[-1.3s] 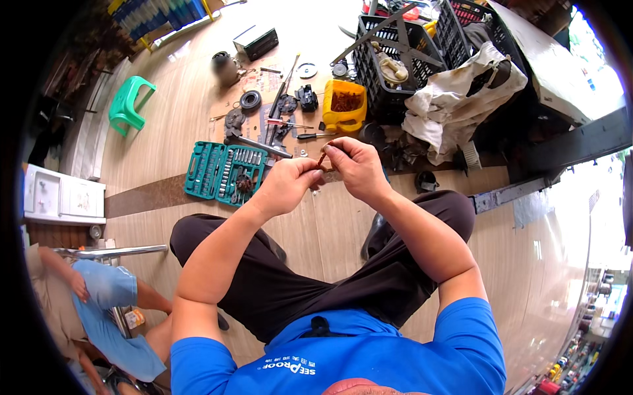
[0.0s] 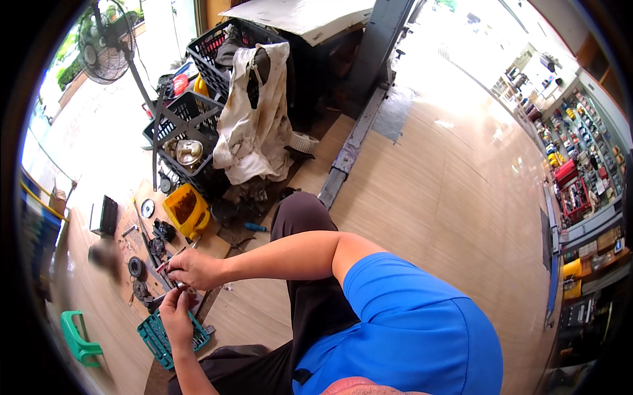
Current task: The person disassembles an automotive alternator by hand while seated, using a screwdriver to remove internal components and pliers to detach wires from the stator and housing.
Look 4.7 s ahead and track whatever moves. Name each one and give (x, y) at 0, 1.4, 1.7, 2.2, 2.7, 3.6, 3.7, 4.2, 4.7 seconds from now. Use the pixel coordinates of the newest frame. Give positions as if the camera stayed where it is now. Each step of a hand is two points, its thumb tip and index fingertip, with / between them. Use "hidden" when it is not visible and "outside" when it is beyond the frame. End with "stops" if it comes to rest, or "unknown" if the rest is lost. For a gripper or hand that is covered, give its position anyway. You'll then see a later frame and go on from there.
small piece of copper wire: (168, 276) (183, 283) stops

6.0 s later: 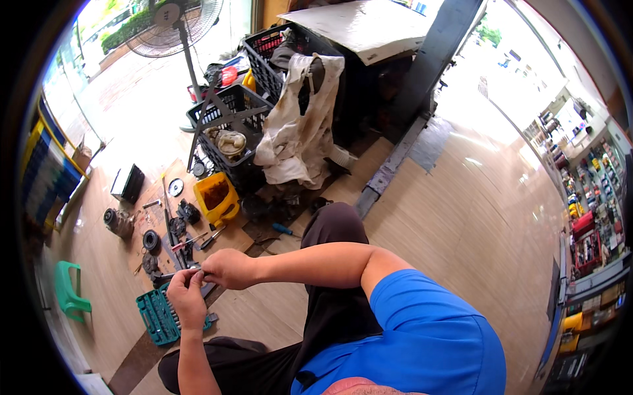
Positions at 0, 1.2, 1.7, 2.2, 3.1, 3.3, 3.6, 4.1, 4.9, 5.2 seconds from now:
left hand: (197, 274)/(196, 273) (190, 273)/(189, 274) (190, 273)/(190, 276) (191, 272)/(193, 272) (191, 272)/(192, 272) (190, 273)/(192, 273) (187, 270)/(190, 272) (190, 272)/(193, 273) (185, 270)/(192, 270) (184, 270)/(190, 272)

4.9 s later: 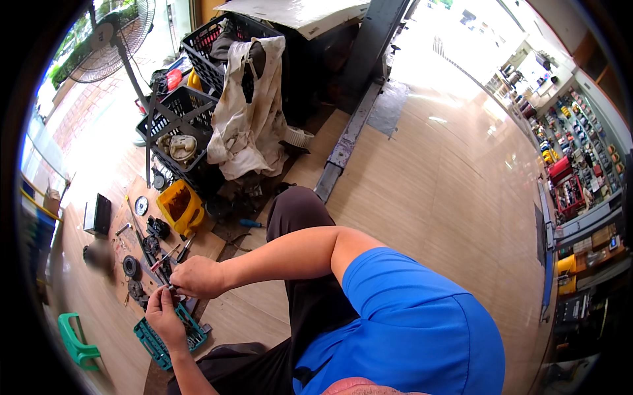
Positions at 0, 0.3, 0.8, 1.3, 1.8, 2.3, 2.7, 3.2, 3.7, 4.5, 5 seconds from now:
small piece of copper wire: (172, 286) (171, 289) (172, 287) (173, 287) (171, 289) (171, 290) (171, 289) (171, 291) (172, 291) (175, 288) (182, 260)
small metal coil core: (166, 287) (164, 290) (167, 287) (167, 288) (164, 290) (164, 291) (165, 291) (165, 291) (166, 291) (168, 288) (154, 278)
left hand: (162, 289)/(168, 287) (161, 289)/(168, 290) (163, 289)/(169, 286) (162, 289)/(169, 288) (157, 290)/(167, 289) (156, 290)/(165, 289) (158, 289)/(167, 291) (156, 290)/(166, 291) (157, 290)/(167, 292) (161, 288)/(170, 287) (156, 284)/(157, 276)
right hand: (181, 295)/(184, 286) (184, 295)/(186, 289) (186, 294)/(189, 289) (186, 298)/(187, 290) (186, 295)/(187, 291) (184, 293)/(186, 290) (186, 294)/(187, 290) (188, 293)/(186, 289) (188, 294)/(185, 290) (190, 296)/(189, 290) (181, 262)/(178, 262)

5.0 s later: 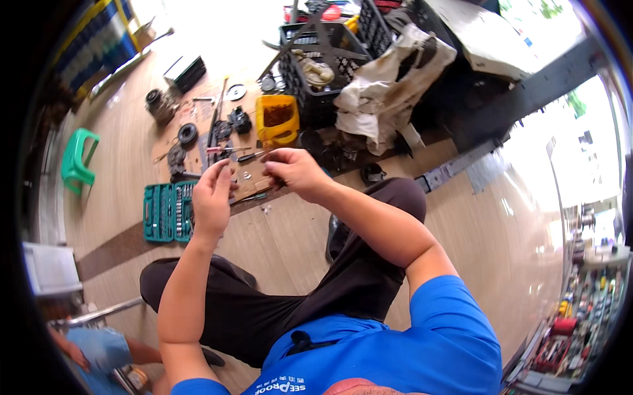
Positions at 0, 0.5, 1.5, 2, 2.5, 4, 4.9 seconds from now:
round motor armature with copper windings: hidden (198, 222) (198, 222) (198, 222) (198, 222) (231, 180) (234, 186)
small piece of copper wire: (267, 166) (279, 184) (267, 166) (278, 181) (287, 180) hidden hidden
small metal coil core: (228, 162) (153, 145) (145, 147) hidden hidden hidden hidden
left hand: (226, 169)/(230, 162) (152, 149)/(159, 144) (145, 151)/(144, 148) (175, 170)/(170, 169) (191, 212)/(182, 219) (201, 199)/(208, 163) (205, 193)/(226, 177)
right hand: (266, 167)/(260, 165) (283, 189)/(284, 194) (270, 167)/(273, 170) (280, 194)/(285, 180) (291, 193)/(295, 179) (265, 184)/(265, 179) (256, 195)/(251, 193)

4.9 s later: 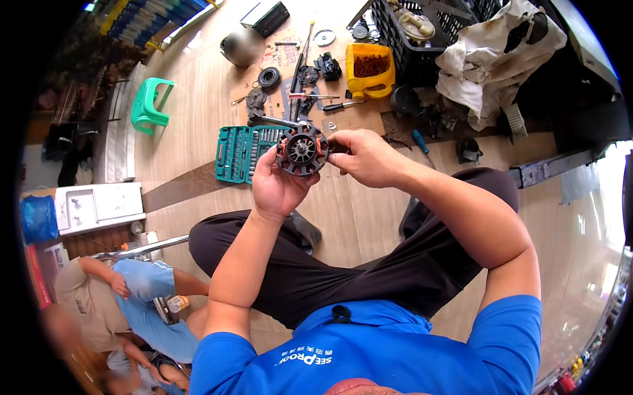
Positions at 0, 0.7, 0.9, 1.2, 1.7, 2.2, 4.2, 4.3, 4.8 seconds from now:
round motor armature with copper windings: (302, 150) (310, 156) (308, 155) (306, 155) (304, 156) (301, 156) (311, 138) stops
left hand: (272, 147)/(299, 131) (286, 148)/(309, 131) (283, 147)/(308, 131) (286, 144)/(312, 133) (283, 144)/(311, 139) (279, 145)/(304, 130) (301, 152)/(316, 150) stops
right hand: (332, 156)/(327, 152) (342, 160)/(336, 153) (342, 157)/(332, 146) (338, 156)/(331, 152) (334, 156)/(330, 156) (340, 162)/(320, 135) (340, 130)/(334, 149) stops

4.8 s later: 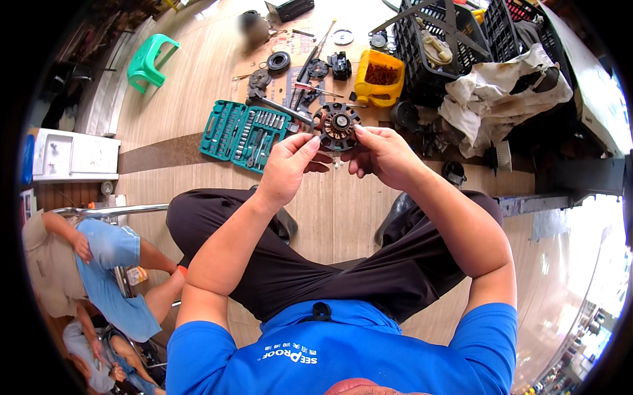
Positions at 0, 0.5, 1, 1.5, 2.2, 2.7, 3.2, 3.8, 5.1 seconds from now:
round motor armature with copper windings: (336, 126) (328, 138) (326, 138) (328, 139) (330, 137) (332, 139) (335, 142) stops
left hand: (314, 139)/(327, 142) (303, 131)/(324, 130) (301, 132)/(322, 129) (299, 132)/(321, 130) (298, 131)/(321, 129) (303, 134)/(318, 131) (310, 140)/(324, 131) unknown

